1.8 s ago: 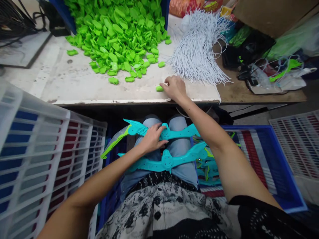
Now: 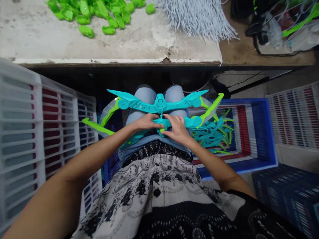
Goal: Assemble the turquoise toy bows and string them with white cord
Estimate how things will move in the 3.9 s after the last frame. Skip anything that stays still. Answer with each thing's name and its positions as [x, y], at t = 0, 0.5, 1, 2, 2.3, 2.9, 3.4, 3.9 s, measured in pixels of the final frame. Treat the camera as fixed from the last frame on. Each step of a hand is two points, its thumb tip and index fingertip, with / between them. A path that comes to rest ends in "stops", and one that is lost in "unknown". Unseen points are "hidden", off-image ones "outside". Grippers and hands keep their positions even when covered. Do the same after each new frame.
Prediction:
turquoise toy bow with green limbs: [161, 125] [159, 127] [154, 127] stops
small green plastic cap: [109, 30] [109, 30] [126, 55] [158, 100] [158, 102] [155, 103] [155, 103] [156, 100]
left hand: [164, 127]/[158, 125] [157, 133]/[164, 125] [147, 125]/[149, 119] [160, 90]/[156, 98] [162, 96]/[158, 100] [159, 99]/[156, 100] [159, 100]/[158, 99] [154, 118]/[157, 119]
right hand: [160, 131]/[161, 117] [157, 87]/[154, 87] [107, 32]/[105, 37] [157, 106]/[156, 101] [157, 106]/[157, 102] [155, 109]/[155, 95] [156, 107]/[154, 95] [142, 1]/[146, 12]

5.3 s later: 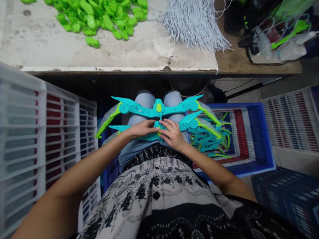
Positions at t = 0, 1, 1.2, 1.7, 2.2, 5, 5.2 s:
turquoise toy bow with green limbs: [159, 129] [155, 131] [153, 128] [154, 126] [150, 128] [153, 132] [153, 132]
white cord: hidden hidden [221, 51] [222, 85] [221, 98] [169, 142] [169, 142]
left hand: [161, 129]/[161, 127] [160, 126]/[158, 123] [158, 123]/[155, 120] [179, 125]/[176, 125] [206, 135]/[204, 136] [140, 121]/[139, 119] [160, 112]/[158, 111]
right hand: [160, 135]/[158, 132] [174, 106]/[173, 104] [215, 64]/[213, 66] [218, 99]/[217, 97] [224, 132]/[223, 133] [207, 21]/[204, 24] [213, 70]/[213, 70]

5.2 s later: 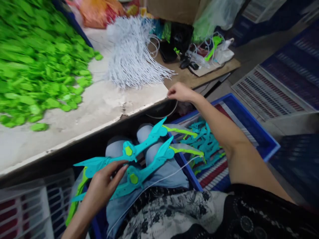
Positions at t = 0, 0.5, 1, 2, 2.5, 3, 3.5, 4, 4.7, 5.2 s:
turquoise toy bow with green limbs: [129, 152] [129, 152] [130, 152] [119, 162] [116, 160] [112, 165] [112, 167] [111, 169] outside outside
small green plastic cap: [129, 151] [129, 151] [129, 151] [129, 151] [131, 144] hidden hidden hidden hidden hidden
white cord: [168, 89] [188, 111] [184, 114] [137, 171] [136, 195] [109, 193] [101, 181] [96, 181] [83, 195] [67, 189]
left hand: [128, 169]/[129, 164] [179, 154]/[178, 153] [194, 144]/[195, 145] [28, 221]/[42, 222] [103, 199]/[109, 197] [20, 210]/[30, 206] [10, 185]/[20, 184] [1, 186]/outside outside/[3, 194] outside/[13, 187]
right hand: [167, 98]/[168, 97] [202, 139]/[202, 140] [198, 141]/[197, 142] [193, 138]/[195, 129] [112, 165]/[104, 161] [120, 155]/[116, 150] [122, 155]/[117, 150] [123, 157]/[117, 152] [2, 196]/[15, 191] outside

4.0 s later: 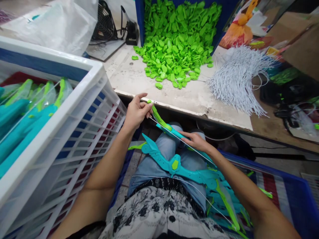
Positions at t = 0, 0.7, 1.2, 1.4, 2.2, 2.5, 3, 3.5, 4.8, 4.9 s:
turquoise toy bow with green limbs: [189, 141] [186, 147] [194, 150] [195, 159] [186, 163] [182, 163] [178, 164] [176, 171] [205, 145] [207, 144]
white cord: [183, 141] [178, 142] [173, 131] [153, 108] [164, 141] [169, 145] [174, 159] [177, 170] [183, 180] [182, 178]
left hand: [154, 104]/[151, 99] [154, 110]/[150, 108] [157, 107]/[159, 110] [153, 105]/[152, 106] [149, 115]/[147, 115] [147, 114]/[146, 116] [153, 122]/[152, 121] [153, 128]/[153, 129] [165, 139]/[159, 139] [166, 139]/[159, 140]
right hand: [183, 139]/[177, 132] [152, 109]/[153, 111] [173, 81]/[170, 86] [149, 115]/[145, 117] [150, 113]/[141, 110] [148, 115]/[145, 115] [151, 119]/[152, 120] [150, 124]/[153, 125] [176, 108]/[170, 113] [177, 106]/[172, 115]

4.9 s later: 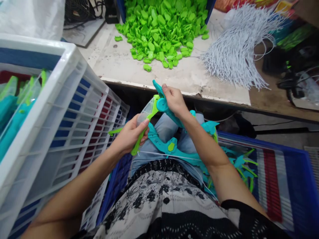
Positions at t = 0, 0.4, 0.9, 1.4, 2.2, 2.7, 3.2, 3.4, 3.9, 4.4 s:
turquoise toy bow with green limbs: [190, 119] [192, 121] [194, 127] [196, 129] [190, 127] [187, 127] stops
turquoise toy bow with green limbs: [170, 148] [170, 148] [170, 148] [170, 148] [170, 148] [169, 146] [169, 158] [174, 160] [178, 166] [178, 167]
small green plastic cap: [192, 114] [194, 121] [194, 127] [197, 129] [190, 123] [187, 125] stops
white cord: [175, 169] [175, 169] [175, 169] [175, 169] [175, 169] [142, 171] [137, 235] [161, 215] [118, 210] [122, 201]
white cord: [173, 156] [172, 153] [171, 152] [174, 153] [177, 144] [188, 157] stops
left hand: [151, 120]/[147, 122] [148, 122]/[142, 125] [146, 128]/[139, 127] [143, 125]/[142, 113] [137, 160]/[135, 154] [138, 164]/[137, 166] [125, 169]/[128, 180] [148, 177]/[153, 173] [110, 136]/[111, 136] [112, 133]/[113, 135]
right hand: [161, 84]/[160, 97] [162, 88]/[160, 101] [160, 99]/[159, 109] [164, 100]/[158, 105] [166, 119]/[168, 107] [124, 137]/[120, 134] [121, 145]/[115, 136] [126, 145]/[122, 133] [131, 146]/[126, 135] [130, 147]/[125, 136]

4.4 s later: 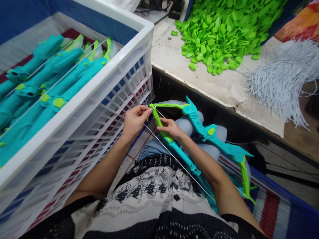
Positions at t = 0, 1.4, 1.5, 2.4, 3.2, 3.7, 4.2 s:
turquoise toy bow with green limbs: [192, 166] [177, 159] [175, 158] [192, 163] [193, 171] [194, 175] [198, 170]
white cord: [178, 161] [184, 164] [182, 164] [193, 172] [168, 158] [169, 161] [171, 164]
left hand: [152, 110]/[151, 112] [154, 101]/[154, 102] [150, 98]/[151, 100] [154, 101]/[153, 103] [156, 114]/[156, 117] [153, 116]/[154, 118] [157, 150]/[164, 148]
right hand: [157, 129]/[153, 119] [154, 115]/[152, 116] [154, 112]/[151, 112] [156, 102]/[152, 100] [158, 110]/[155, 112] [158, 109]/[157, 113] [200, 133]/[203, 123]

